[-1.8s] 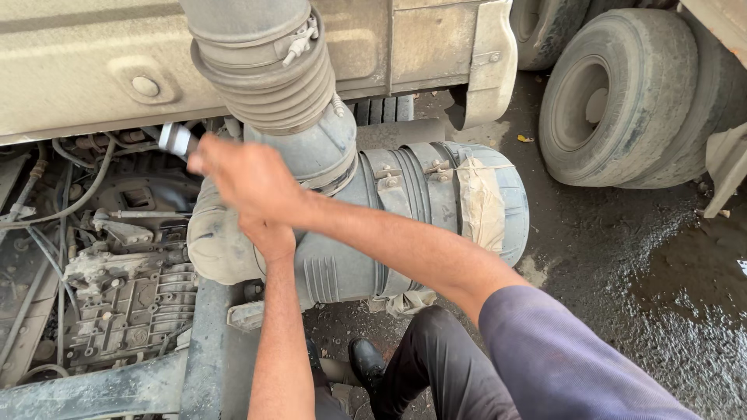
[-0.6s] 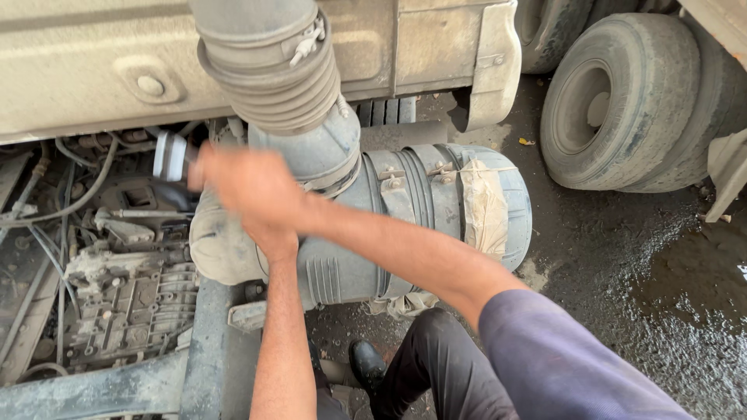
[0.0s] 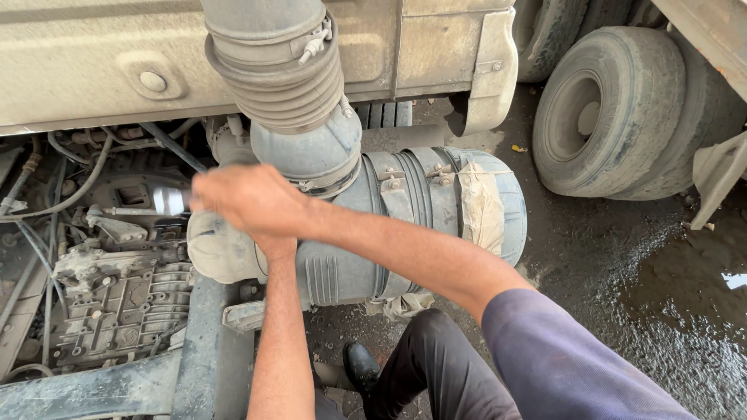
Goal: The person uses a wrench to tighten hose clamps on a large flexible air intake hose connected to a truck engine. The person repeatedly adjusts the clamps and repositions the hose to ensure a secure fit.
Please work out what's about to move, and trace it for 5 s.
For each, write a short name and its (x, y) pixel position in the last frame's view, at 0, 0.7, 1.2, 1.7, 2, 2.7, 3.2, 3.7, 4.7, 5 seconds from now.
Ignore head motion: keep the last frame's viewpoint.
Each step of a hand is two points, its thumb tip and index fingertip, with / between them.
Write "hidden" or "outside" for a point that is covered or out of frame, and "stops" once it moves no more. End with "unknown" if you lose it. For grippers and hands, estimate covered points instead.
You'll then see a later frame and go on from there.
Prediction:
silver ring wrench: (201, 198) (239, 238) (217, 231) (206, 144) (211, 218) (233, 241) (237, 240) (224, 125) (237, 238) (235, 240)
left hand: (269, 193)/(273, 184) (264, 190)/(272, 189) (270, 187)/(270, 186) (264, 186)/(266, 181) (251, 204)/(254, 184) (254, 195)/(262, 189) (261, 188)/(270, 191) (266, 193)/(268, 192) (271, 188)/(269, 185) (273, 187)/(276, 187)
right hand: (199, 208)/(215, 198) (248, 258)/(245, 248) (228, 233)/(228, 230) (195, 149)/(218, 149) (217, 220)/(217, 219) (238, 258)/(238, 251) (245, 257)/(242, 250) (206, 140)/(214, 150) (244, 256)/(244, 249) (239, 260)/(240, 249)

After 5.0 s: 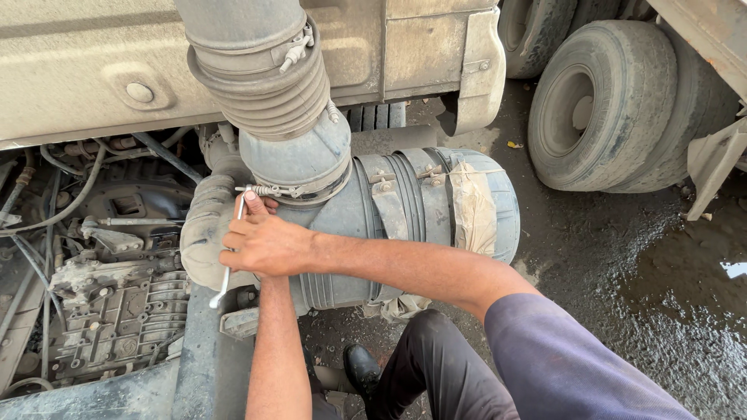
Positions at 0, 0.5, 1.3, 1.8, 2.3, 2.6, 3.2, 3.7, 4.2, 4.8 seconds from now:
silver ring wrench: (231, 247) (202, 132) hidden hidden hidden hidden hidden hidden hidden hidden
left hand: (270, 194)/(273, 193) (253, 195)/(256, 191) (256, 191)/(258, 198) (256, 189)/(257, 197) (252, 198)/(254, 206) (257, 193)/(258, 202) (263, 188)/(264, 199) (267, 186)/(268, 199) (258, 194)/(261, 207) (247, 194)/(249, 202)
right hand: (236, 267)/(237, 256) (190, 129)/(208, 138) (204, 219)/(223, 213) (216, 211)/(235, 208) (224, 200)/(243, 200) (222, 198)/(239, 200) (221, 196)/(237, 201) (224, 196)/(241, 203) (226, 193)/(244, 202) (234, 188)/(250, 202)

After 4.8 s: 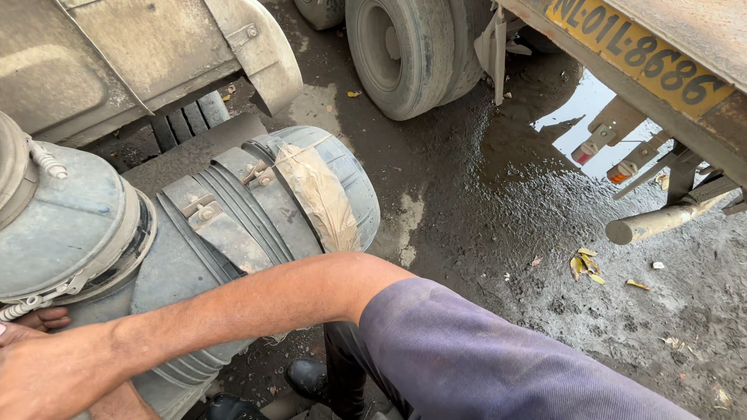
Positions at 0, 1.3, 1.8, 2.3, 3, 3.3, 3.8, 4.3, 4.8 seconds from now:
left hand: (21, 315)/(34, 323) (44, 312)/(42, 315) unknown
right hand: (7, 312)/(44, 316) (32, 328)/(57, 320) unknown

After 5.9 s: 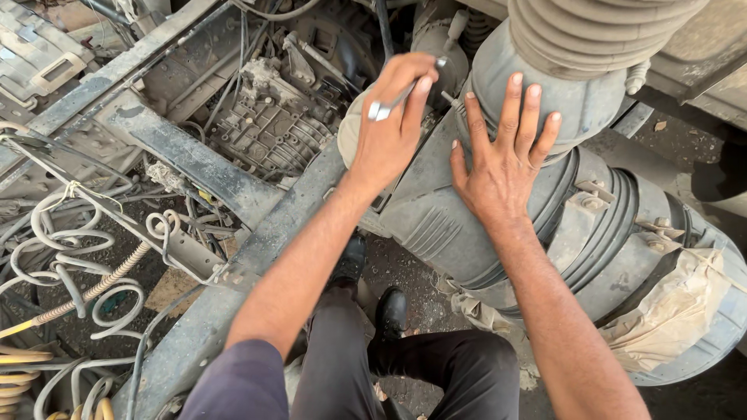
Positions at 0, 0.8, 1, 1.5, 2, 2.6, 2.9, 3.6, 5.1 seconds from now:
silver ring wrench: (403, 96) (389, 141) (389, 140) (393, 138) (462, 58) (477, 34) (466, 45) (393, 128) (487, 42)
left hand: (426, 79)/(429, 76) (397, 136)/(414, 121) (399, 132)/(416, 116) (404, 127)/(422, 111) (488, 21)/(487, 10) (490, 20)/(477, 15) (484, 21)/(477, 23) (402, 119)/(424, 120) (491, 42)/(483, 15)

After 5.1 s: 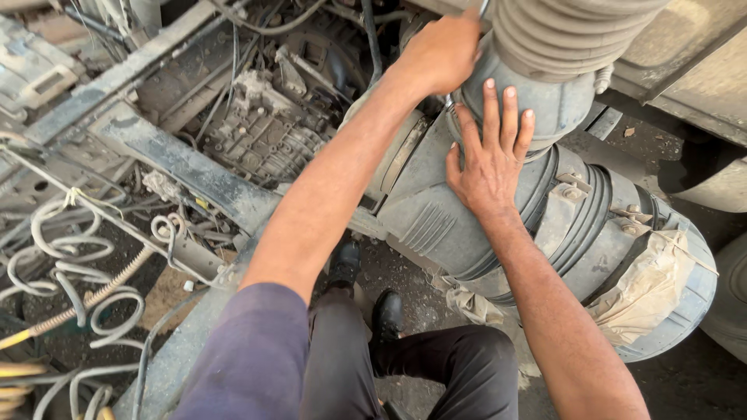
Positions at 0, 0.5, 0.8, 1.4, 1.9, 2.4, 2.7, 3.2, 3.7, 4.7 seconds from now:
silver ring wrench: (469, 49) (432, 57) (393, 126) (455, 50) (466, 35) (426, 64) (395, 128) (414, 85) (462, 67) (412, 141)
left hand: (473, 48)/(465, 25) (443, 67)/(444, 62) (416, 114)/(430, 109) (465, 61)/(454, 53) (469, 56)/(456, 47) (438, 74)/(436, 73) (411, 118)/(423, 112) (432, 84)/(438, 88) (479, 49)/(473, 45) (421, 133)/(433, 126)

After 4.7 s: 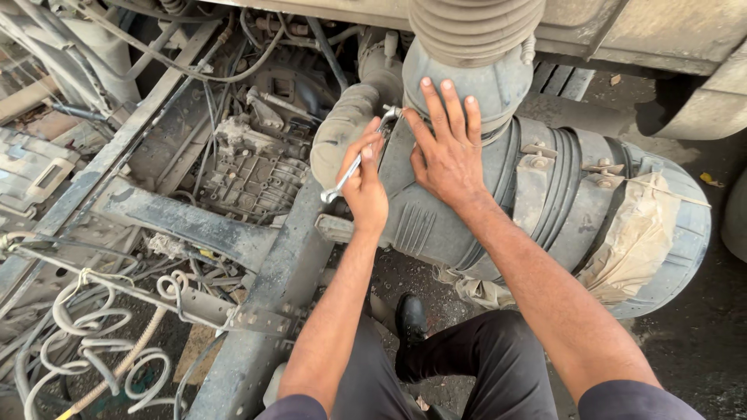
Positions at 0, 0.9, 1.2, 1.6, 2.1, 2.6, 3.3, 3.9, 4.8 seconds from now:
silver ring wrench: (361, 155) (367, 28) (361, 37) (336, 104) (337, 122) (370, 33) (334, 98) (335, 105) (343, 67)
left hand: (367, 145)/(378, 135) (376, 52)/(361, 37) (373, 59)/(363, 48) (354, 100)/(353, 98) (356, 114)/(366, 110) (381, 57)/(372, 66) (364, 97)/(363, 92) (366, 98)/(373, 101) (364, 81)/(366, 86)
right hand: (422, 145)/(408, 109) (409, 148)/(392, 111) stops

